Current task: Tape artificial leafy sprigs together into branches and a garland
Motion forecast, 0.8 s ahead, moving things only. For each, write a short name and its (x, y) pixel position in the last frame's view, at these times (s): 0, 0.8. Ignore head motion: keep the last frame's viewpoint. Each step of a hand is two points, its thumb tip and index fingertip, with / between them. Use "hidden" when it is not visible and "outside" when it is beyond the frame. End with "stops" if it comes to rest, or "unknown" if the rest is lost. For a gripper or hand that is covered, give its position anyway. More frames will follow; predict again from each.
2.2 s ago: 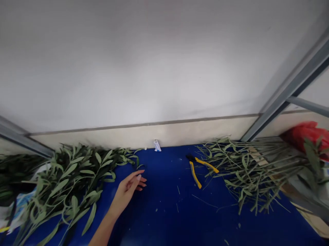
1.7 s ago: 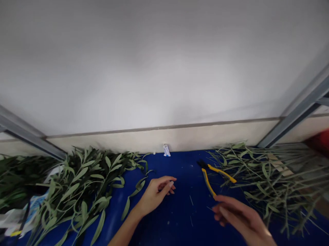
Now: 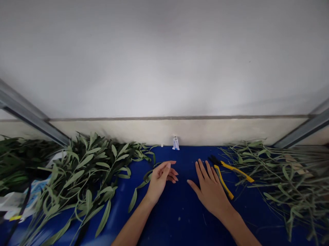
right hand: (188, 181)/(194, 163) (205, 168)/(201, 164)

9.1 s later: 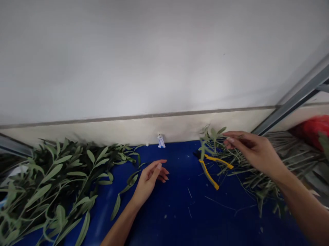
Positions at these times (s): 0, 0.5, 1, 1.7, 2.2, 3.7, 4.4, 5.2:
branched artificial sprig stem: (226, 143) (180, 154) (186, 159) (178, 174) (180, 160) (167, 156) (168, 161) (136, 140)
small curved green leaf cluster: hidden hidden hidden hidden hidden (181, 142) (181, 133) (150, 199)
left hand: (163, 163)/(168, 161) (174, 146)/(174, 146) (171, 145)/(172, 145) (162, 147)/(163, 150) (153, 154)/(145, 126) (163, 159)/(156, 174) (168, 164)/(159, 176) (145, 142)/(148, 150)
right hand: (231, 140)/(224, 136) (184, 164)/(183, 155) (193, 152)/(195, 154) (195, 155)/(195, 156) (195, 145)/(189, 150) (180, 155)/(180, 155) (175, 144)/(177, 142) (196, 138)/(193, 144)

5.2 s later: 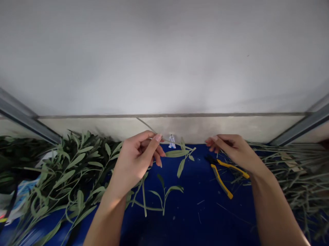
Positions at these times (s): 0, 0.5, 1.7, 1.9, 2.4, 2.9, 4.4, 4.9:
branched artificial sprig stem: (154, 135) (159, 137) (133, 145) (138, 144) (168, 166) (208, 220) (169, 199) (207, 172)
small pale green leaf cluster: (182, 154) (190, 158) (215, 143) (213, 139) stops
small curved green leaf cluster: (167, 193) (162, 184) (168, 185) (173, 169) (187, 162) (191, 151) (257, 121) hidden
left hand: (163, 137)/(164, 146) (167, 138)/(164, 150) (133, 119)/(139, 126) (135, 121)/(142, 127) (181, 154)/(184, 158) (180, 213)/(222, 210) (180, 167)/(183, 173) (179, 151)/(179, 135)
right hand: (211, 139)/(206, 146) (189, 148)/(186, 154) (221, 135)/(220, 136) (202, 154)/(199, 149) (179, 173)/(181, 172) (186, 155)/(185, 152) (235, 125)/(239, 131) (208, 143)/(213, 149)

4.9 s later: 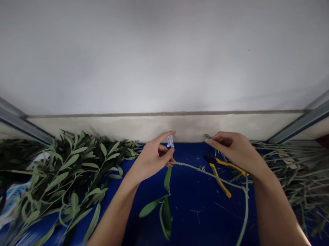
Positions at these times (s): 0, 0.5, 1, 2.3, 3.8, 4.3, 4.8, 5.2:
branched artificial sprig stem: (206, 173) (172, 117) (166, 125) (125, 105) hidden hidden hidden hidden
small broad green leaf cluster: (163, 202) (152, 173) (186, 143) (212, 142) hidden hidden hidden hidden
left hand: (177, 151)/(177, 135) (145, 131)/(147, 124) (151, 128)/(150, 122) (157, 143)/(164, 143) (148, 154)/(154, 149) (160, 156)/(161, 160) (171, 152)/(172, 158) (199, 163)/(196, 167)
right hand: (207, 142)/(212, 148) (187, 153)/(186, 148) (176, 147)/(178, 146) (224, 140)/(226, 129) unknown

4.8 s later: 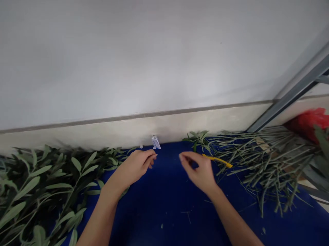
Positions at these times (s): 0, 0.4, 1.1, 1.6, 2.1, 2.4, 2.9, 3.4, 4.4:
long bare forked green stem: hidden hidden hidden (252, 133) (252, 143) (185, 153) (150, 166) (147, 170) (161, 201)
left hand: (156, 157)/(158, 163) (185, 164)/(183, 168) (185, 166)/(185, 171) (209, 194)/(214, 180) (198, 186)/(206, 176) (167, 160)/(169, 158) (132, 172)/(133, 172) (114, 183)/(114, 181) (119, 192)/(116, 185)
right hand: (185, 156)/(181, 156) (232, 143)/(226, 137) (234, 141)/(231, 140) (244, 138)/(234, 133) (238, 131)/(222, 120) (183, 150)/(177, 137) (159, 163)/(159, 153) (170, 174)/(166, 172) (185, 192)/(182, 192)

